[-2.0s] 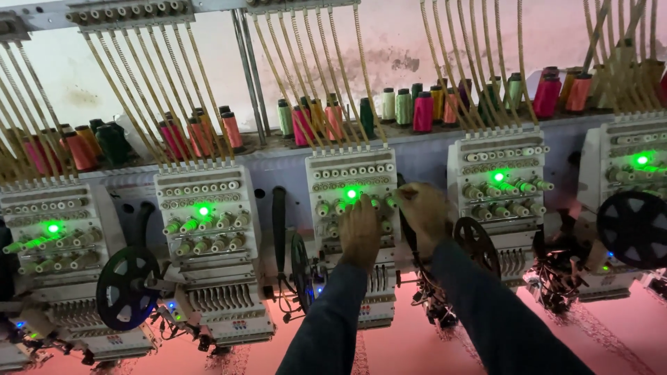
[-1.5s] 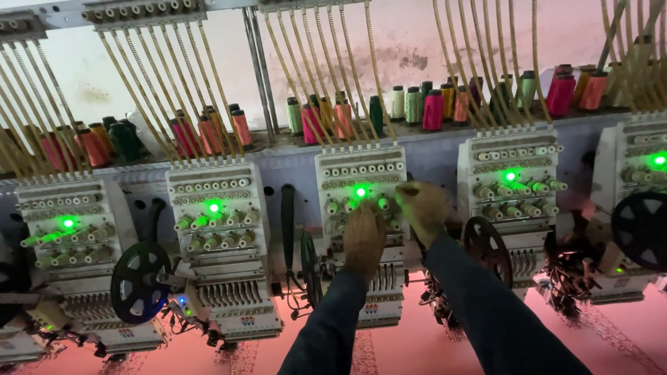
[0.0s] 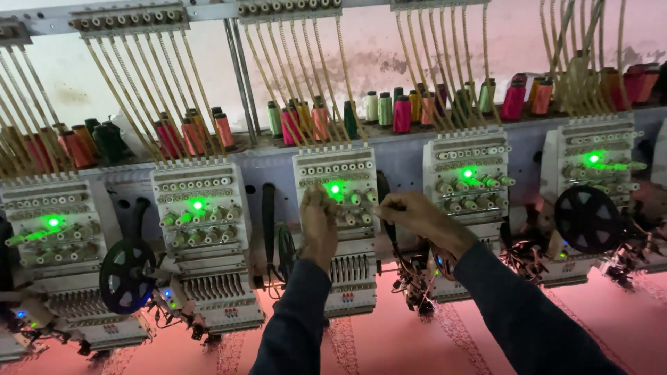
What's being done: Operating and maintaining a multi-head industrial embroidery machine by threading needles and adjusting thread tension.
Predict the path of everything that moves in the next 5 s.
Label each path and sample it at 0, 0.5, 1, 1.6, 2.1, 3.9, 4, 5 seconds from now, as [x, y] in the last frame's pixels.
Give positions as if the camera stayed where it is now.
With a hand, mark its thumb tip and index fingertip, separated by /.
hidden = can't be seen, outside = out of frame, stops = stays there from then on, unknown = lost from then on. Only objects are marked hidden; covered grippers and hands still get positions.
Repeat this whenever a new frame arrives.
left hand: [317, 189]/[322, 197] [372, 225]/[385, 239] [368, 240]/[369, 249] [366, 355]/[363, 353] outside unknown
right hand: [377, 205]/[376, 220] [413, 187]/[405, 194] [380, 246]/[380, 265] [384, 343]/[379, 334] outside unknown

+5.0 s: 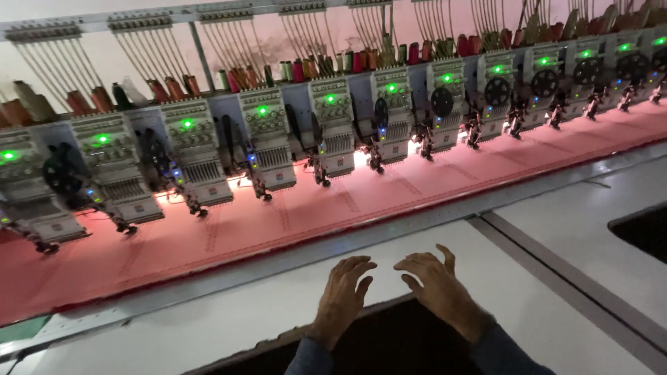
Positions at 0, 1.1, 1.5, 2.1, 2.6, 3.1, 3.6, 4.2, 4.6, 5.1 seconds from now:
left hand: [368, 280]/[375, 266] [383, 174]/[386, 168] [390, 187]/[388, 173] [312, 228]/[309, 215] [235, 250]/[238, 241] [223, 227]/[226, 225] [229, 254]/[234, 251] [221, 241]/[226, 236] [221, 238]/[228, 240] [186, 253]/[192, 251]
right hand: [403, 279]/[394, 271] [408, 178]/[404, 177] [410, 190]/[404, 183] [345, 221]/[347, 208] [249, 222]/[248, 222] [233, 234]/[227, 233] [228, 218]/[227, 221] [231, 210]/[233, 210] [242, 222]/[238, 214] [214, 250]/[215, 244]

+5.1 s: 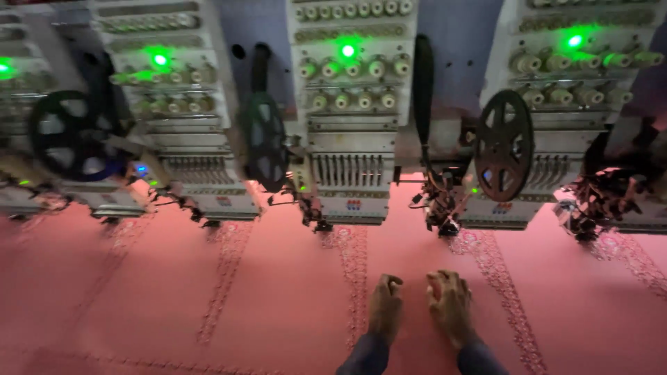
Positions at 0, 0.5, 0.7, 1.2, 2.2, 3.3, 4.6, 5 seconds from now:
left hand: [393, 287]/[401, 284] [384, 295]/[391, 291] [393, 290]/[398, 289] [334, 282]/[327, 271] [348, 275]/[348, 268] [354, 248]/[362, 246] [356, 251]/[367, 249] [358, 256]/[370, 248]
right hand: [431, 288]/[430, 274] [425, 291]/[420, 275] [438, 290]/[435, 274] [375, 263]/[374, 254] [371, 217]/[383, 221] [373, 253]/[363, 252] [375, 249]/[371, 247] [372, 275]/[370, 275]

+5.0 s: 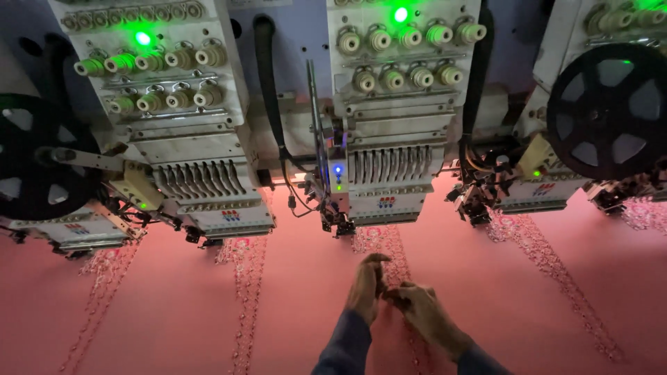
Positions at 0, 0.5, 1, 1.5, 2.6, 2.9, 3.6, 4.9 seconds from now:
left hand: [374, 276]/[386, 265] [432, 363]/[433, 371] [413, 364]/[406, 371] [384, 357]/[398, 364] [349, 329]/[363, 335] [361, 338]/[372, 335] outside [150, 300]/[140, 308]
right hand: [393, 296]/[391, 297] [395, 237]/[389, 234] [392, 222]/[392, 220] [400, 227]/[394, 223] [385, 226]/[395, 224] [388, 290]/[389, 272] outside [156, 243]/[161, 237]

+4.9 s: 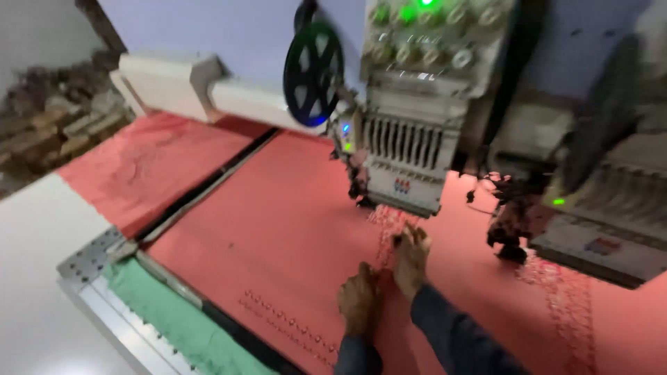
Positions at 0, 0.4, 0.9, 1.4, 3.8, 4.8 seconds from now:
left hand: [388, 279]/[375, 281] [379, 280]/[383, 281] [377, 287]/[381, 280] [390, 274]/[401, 263] outside unknown
right hand: [413, 227]/[417, 222] [385, 210]/[387, 211] [391, 222]/[387, 219] [416, 335]/[401, 331] outside unknown

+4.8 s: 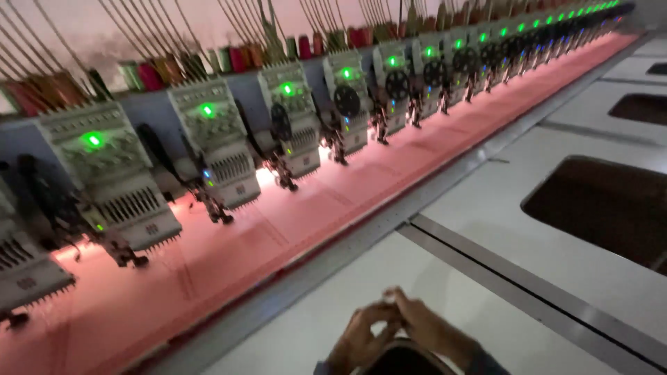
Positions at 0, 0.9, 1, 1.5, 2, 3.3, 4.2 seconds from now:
thin loose thread: hidden [626, 257] [653, 264] outside outside outside hidden
left hand: [404, 322]/[409, 322] [626, 252]/[621, 252] [644, 258]/[647, 261] outside outside outside outside
right hand: [400, 320]/[385, 295] [625, 241]/[598, 228] [649, 248]/[625, 230] outside outside outside outside

